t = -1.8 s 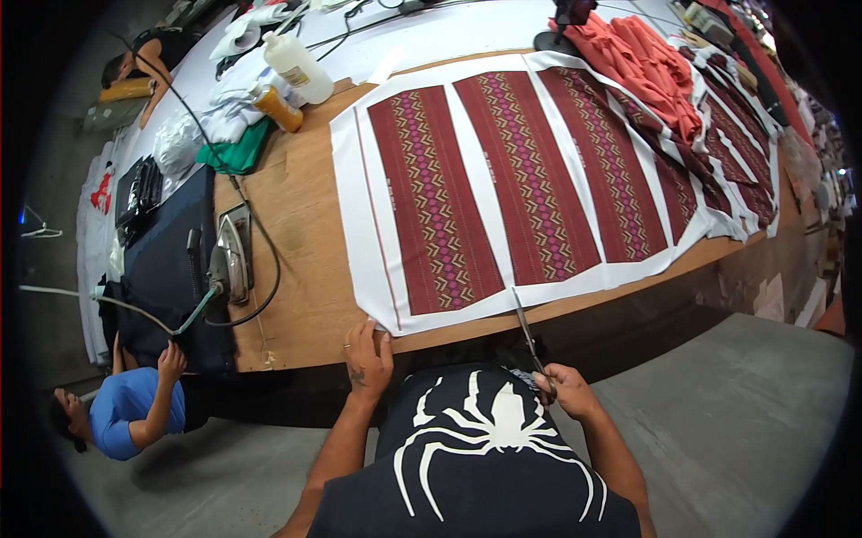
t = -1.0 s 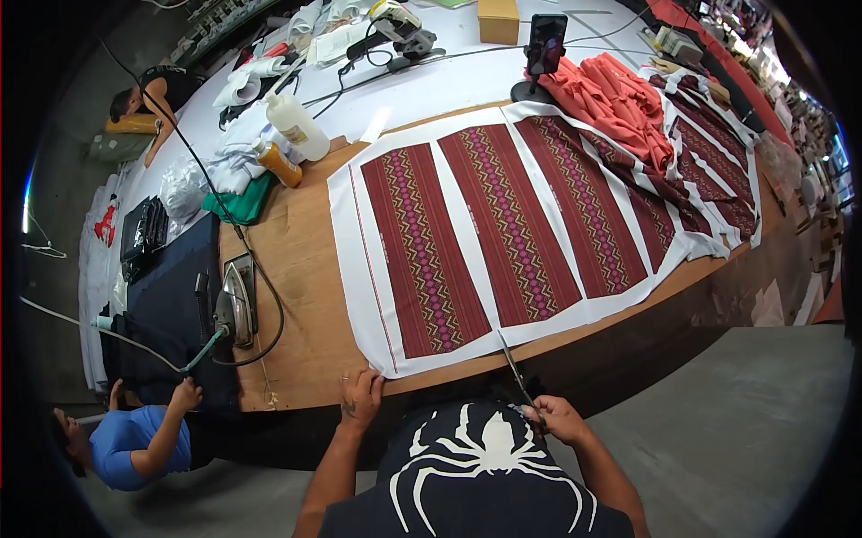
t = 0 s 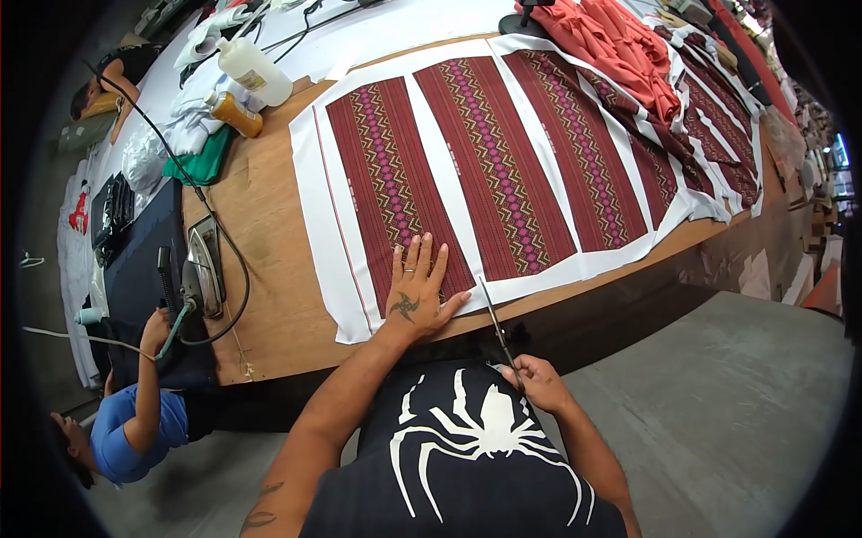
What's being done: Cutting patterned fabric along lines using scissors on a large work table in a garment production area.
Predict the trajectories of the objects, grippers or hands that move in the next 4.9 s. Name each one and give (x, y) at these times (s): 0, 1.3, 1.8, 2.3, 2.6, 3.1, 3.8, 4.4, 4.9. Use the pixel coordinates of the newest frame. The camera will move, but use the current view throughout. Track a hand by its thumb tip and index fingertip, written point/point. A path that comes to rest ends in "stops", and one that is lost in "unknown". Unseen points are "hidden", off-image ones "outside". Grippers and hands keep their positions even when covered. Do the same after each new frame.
large metal scissors: (501, 336) (493, 321) (490, 310) (486, 294) (482, 288) (477, 267) (465, 238) (461, 221) (455, 203)
right hand: (501, 370)/(509, 379) (491, 351)/(504, 368) (485, 336)/(503, 356) (482, 317)/(497, 340) (475, 310)/(490, 332) (468, 287)/(484, 310) (459, 249)/(473, 277) (458, 234)/(474, 261) (453, 219)/(467, 245)

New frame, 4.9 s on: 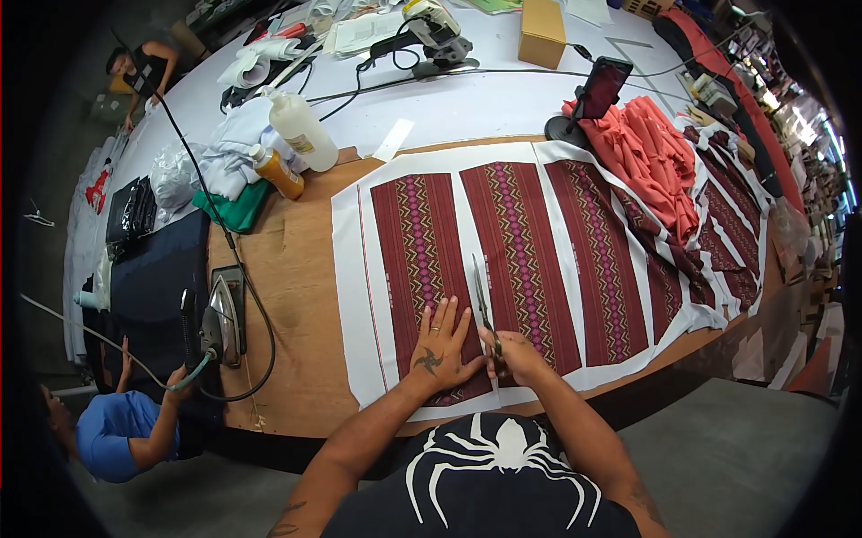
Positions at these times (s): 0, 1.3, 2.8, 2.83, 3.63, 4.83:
large metal scissors: (485, 313) (474, 253) (464, 203) (464, 202) (488, 247) (494, 435)
right hand: (482, 329)/(489, 352) (469, 266)/(481, 288) (457, 203)/(471, 226) (455, 203)/(470, 225) (477, 274)/(488, 291) (511, 460)/(536, 460)

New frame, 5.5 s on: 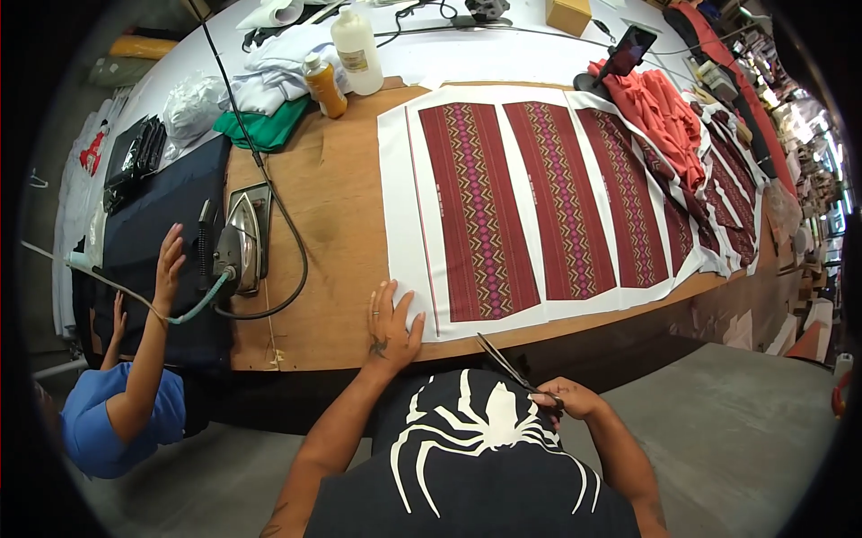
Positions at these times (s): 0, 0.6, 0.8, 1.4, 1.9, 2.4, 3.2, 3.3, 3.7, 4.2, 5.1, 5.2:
large metal scissors: (520, 378) (488, 382) (479, 382) (464, 380) (456, 373) (456, 375) (453, 368) (454, 367) (454, 370) (452, 362) (449, 335) (449, 327)
right hand: (532, 396)/(544, 412) (498, 403)/(514, 418) (485, 411)/(509, 418) (464, 416)/(482, 424) (454, 410)/(464, 418) (454, 409)/(470, 419) (448, 400)/(458, 413) (449, 398)/(458, 412) (449, 400)/(459, 416) (448, 393)/(459, 411) (442, 358)/(452, 379) (444, 350)/(452, 372)

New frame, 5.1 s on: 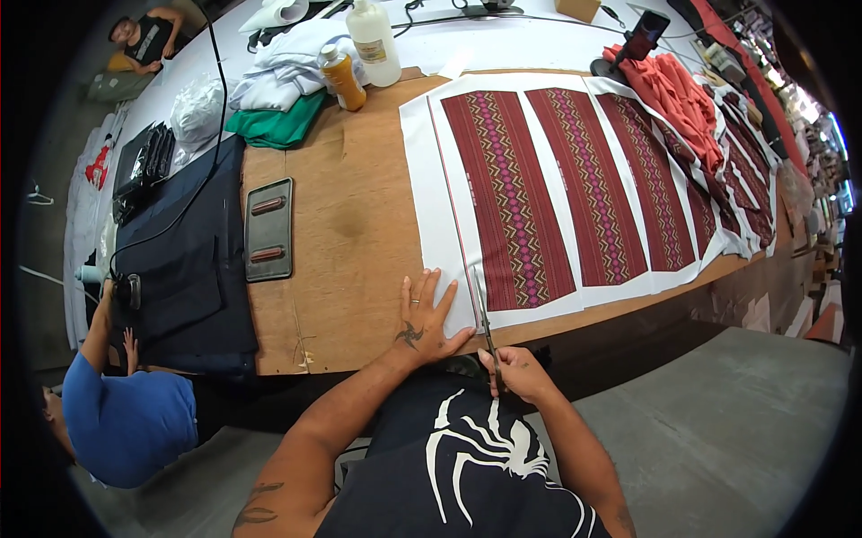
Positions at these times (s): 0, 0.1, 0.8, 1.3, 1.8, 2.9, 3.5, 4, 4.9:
large metal scissors: (486, 327) (486, 318) (483, 288) (476, 263) (469, 240) (461, 182) (453, 156) (450, 145) (460, 182)
left hand: (468, 330)/(453, 284) (468, 331)/(453, 284) (474, 303)/(452, 256) (474, 303)/(454, 258) (474, 307)/(453, 261) (468, 249)/(444, 203) (472, 240)/(451, 196) (472, 239)/(451, 197) (420, 121)/(410, 118)
right hand: (480, 351)/(490, 372) (482, 342)/(491, 364) (484, 310)/(492, 333) (475, 283)/(482, 309) (464, 257)/(476, 283) (459, 191)/(472, 222) (449, 161)/(460, 192) (445, 153)/(457, 179) (454, 191)/(470, 218)

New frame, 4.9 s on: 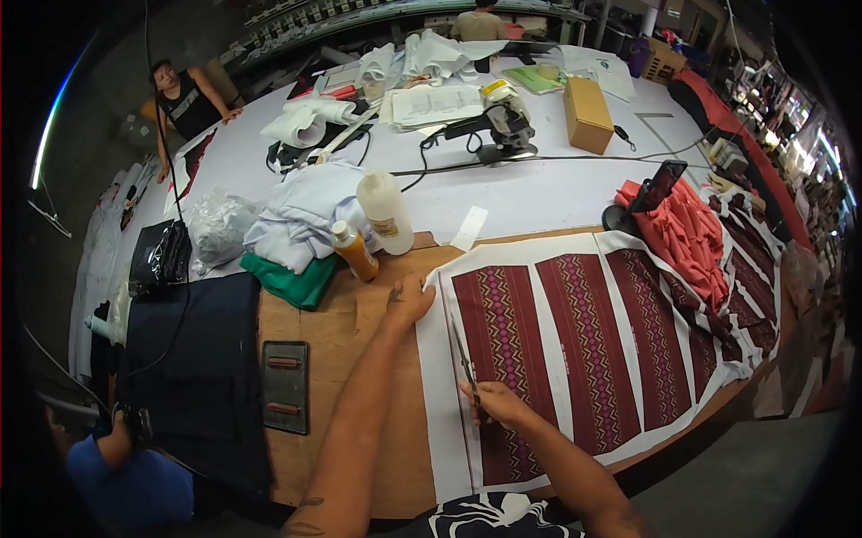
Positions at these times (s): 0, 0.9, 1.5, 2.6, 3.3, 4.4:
large metal scissors: (467, 369) (471, 364) (455, 309) (450, 287) (573, 463) (746, 352)
white fabric strip with red line: (443, 381) (442, 375) (442, 375) (442, 375) (443, 442) (741, 310)
left hand: (432, 290)/(422, 284) (449, 338)/(437, 310) (457, 378)/(436, 345) (458, 378)/(436, 347) (423, 427)/(417, 428) (707, 380)/(707, 367)
right hand: (461, 380)/(475, 401) (470, 376)/(479, 399) (451, 314)/(459, 342) (443, 291)/(453, 313) (575, 492)/(582, 498) (739, 372)/(739, 379)

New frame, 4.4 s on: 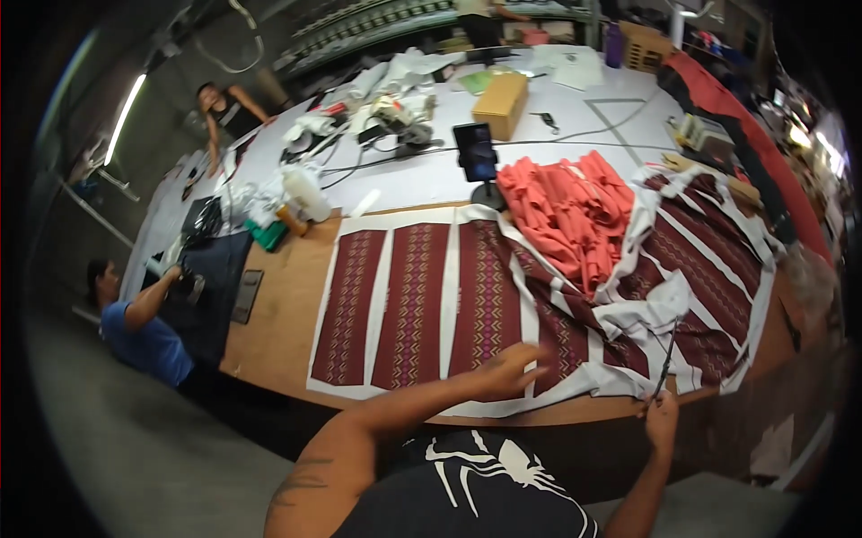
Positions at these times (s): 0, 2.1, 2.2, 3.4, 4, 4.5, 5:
maroon patterned fabric panel: (411, 303) (413, 307) (412, 307) (348, 301) (327, 298) (332, 313) (337, 311)
left hand: (543, 371)/(547, 356) (399, 393)/(402, 394) (399, 393)/(401, 393) (329, 392)/(331, 397) (319, 361)/(327, 367) (321, 381)/(320, 386) (319, 384)/(318, 388)
right hand: (649, 390)/(649, 400) (429, 224)/(436, 214) (428, 223)/(435, 214) (371, 223)/(374, 213) (334, 392)/(329, 362) (374, 390)/(361, 384) (367, 405)/(367, 396)

